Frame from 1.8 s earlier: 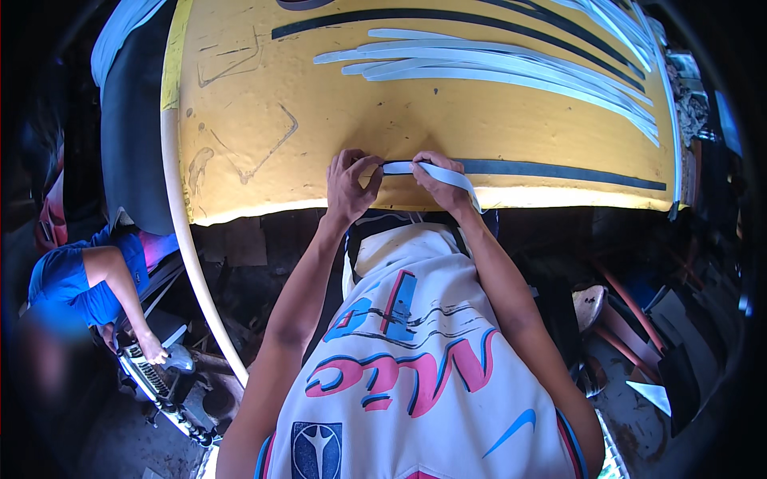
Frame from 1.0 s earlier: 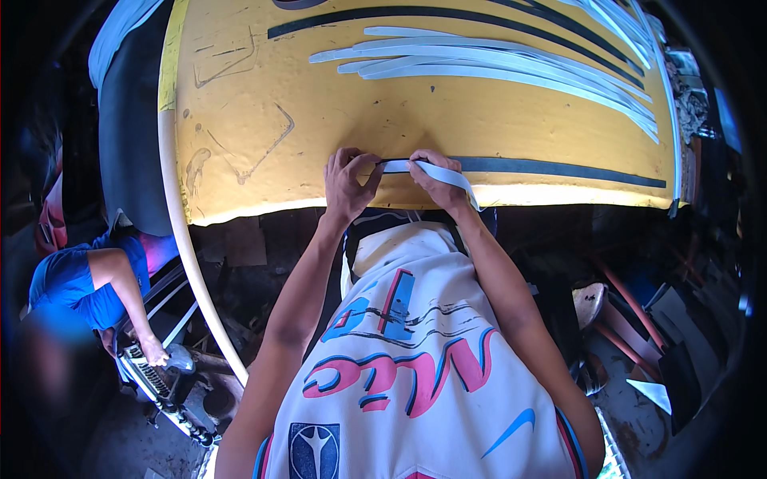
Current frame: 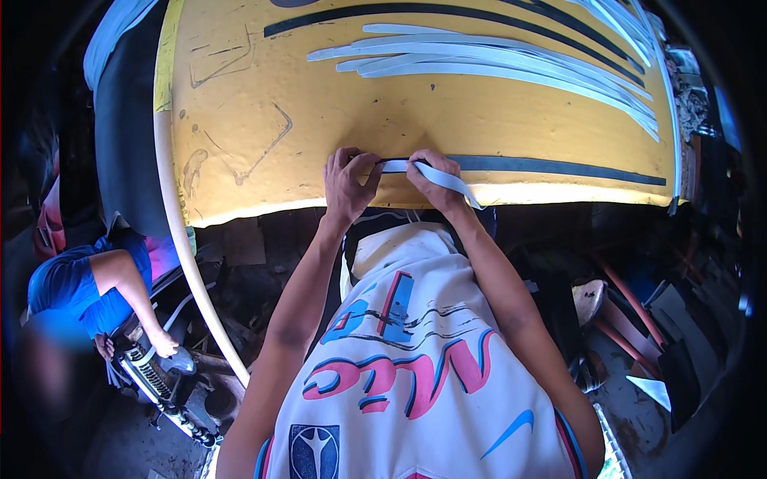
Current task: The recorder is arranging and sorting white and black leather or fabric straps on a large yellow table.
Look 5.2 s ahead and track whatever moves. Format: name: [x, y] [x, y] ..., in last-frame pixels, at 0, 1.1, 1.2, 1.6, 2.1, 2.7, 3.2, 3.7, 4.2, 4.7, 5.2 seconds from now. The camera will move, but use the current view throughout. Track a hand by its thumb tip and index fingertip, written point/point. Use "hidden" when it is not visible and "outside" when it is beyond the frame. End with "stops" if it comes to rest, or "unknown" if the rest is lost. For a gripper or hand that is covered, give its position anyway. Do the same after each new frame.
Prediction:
long white strap: [449, 181] [448, 182] [448, 183] [447, 181] [446, 180] [445, 176] [446, 173] [453, 173] [498, 170] [538, 170] [544, 179]
left hand: [380, 167]/[375, 159] [379, 166]/[375, 157] [376, 166]/[373, 158] [358, 189]/[364, 166] [407, 204]/[399, 168] [404, 200]/[392, 166] [409, 203]/[397, 167] [407, 206]/[393, 168] unknown
right hand: [409, 164]/[415, 159] [408, 164]/[415, 158] [407, 163]/[413, 158] [406, 163]/[412, 158] [408, 163]/[414, 158] [409, 162]/[415, 157] [412, 166]/[416, 150] [432, 166]/[434, 157] [546, 176]/[542, 162] [612, 189]/[612, 178] [606, 200]/[610, 190]

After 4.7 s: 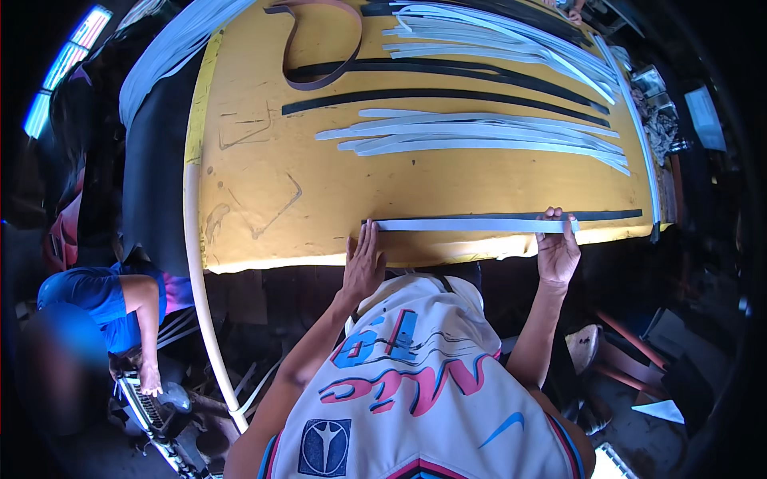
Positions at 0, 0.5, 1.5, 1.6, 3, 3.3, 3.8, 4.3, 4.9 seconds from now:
left hand: [384, 256]/[374, 224] [361, 234]/[361, 218] [386, 232]/[385, 223] [386, 231]/[386, 223] [403, 232]/[405, 221] [403, 232]/[405, 220] [403, 234]/[406, 220] [436, 233]/[437, 220] [434, 232]/[436, 220]
right hand: [571, 227]/[570, 216] [565, 236]/[567, 227] [546, 233]/[554, 225] [546, 233]/[554, 225] [538, 223]/[543, 217] [533, 223]/[539, 218] [532, 223]/[537, 217] [529, 223]/[535, 217] [524, 226]/[529, 220]

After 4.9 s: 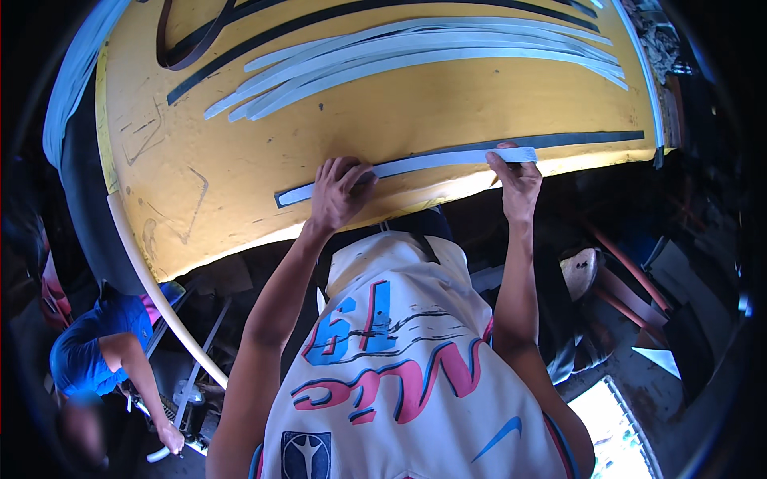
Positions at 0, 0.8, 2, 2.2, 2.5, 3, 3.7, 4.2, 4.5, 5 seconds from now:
left hand: [371, 181]/[369, 167] [392, 176]/[391, 159] [405, 173]/[404, 159] [405, 173]/[403, 159] [405, 173]/[403, 159] [405, 172]/[402, 159] [452, 193]/[457, 157] [315, 220]/[301, 190] [379, 205]/[357, 168] [458, 181]/[443, 141]
right hand: [490, 158]/[497, 150] [486, 158]/[495, 148] [478, 153]/[484, 153] [478, 152]/[483, 152] [476, 153]/[482, 153] [474, 151]/[481, 152] [474, 152]/[483, 152] [477, 150]/[484, 148] [480, 146]/[489, 144] [486, 147]/[482, 139]

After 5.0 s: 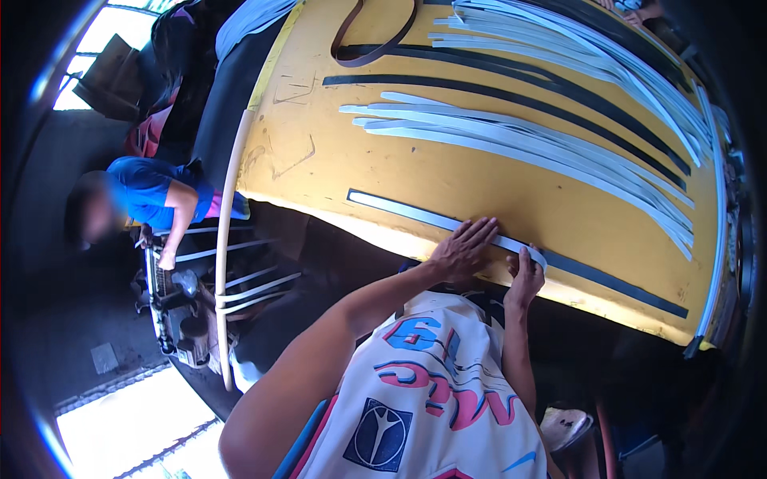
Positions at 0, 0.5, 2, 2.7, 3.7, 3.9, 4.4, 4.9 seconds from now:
long white strap: [501, 241] [515, 246] [531, 252] [526, 251] [526, 251] [525, 251] [523, 250] [531, 254]
left hand: [490, 265]/[494, 226] [491, 265]/[497, 227] [505, 253]/[509, 239] [505, 252]/[510, 240] [503, 251]/[507, 238] [502, 251]/[508, 238] [502, 252]/[510, 239] [527, 260]/[533, 249]
right hand: [527, 249]/[530, 244] [580, 278]/[578, 263] [572, 274]/[579, 269] [571, 272]/[578, 269] stops

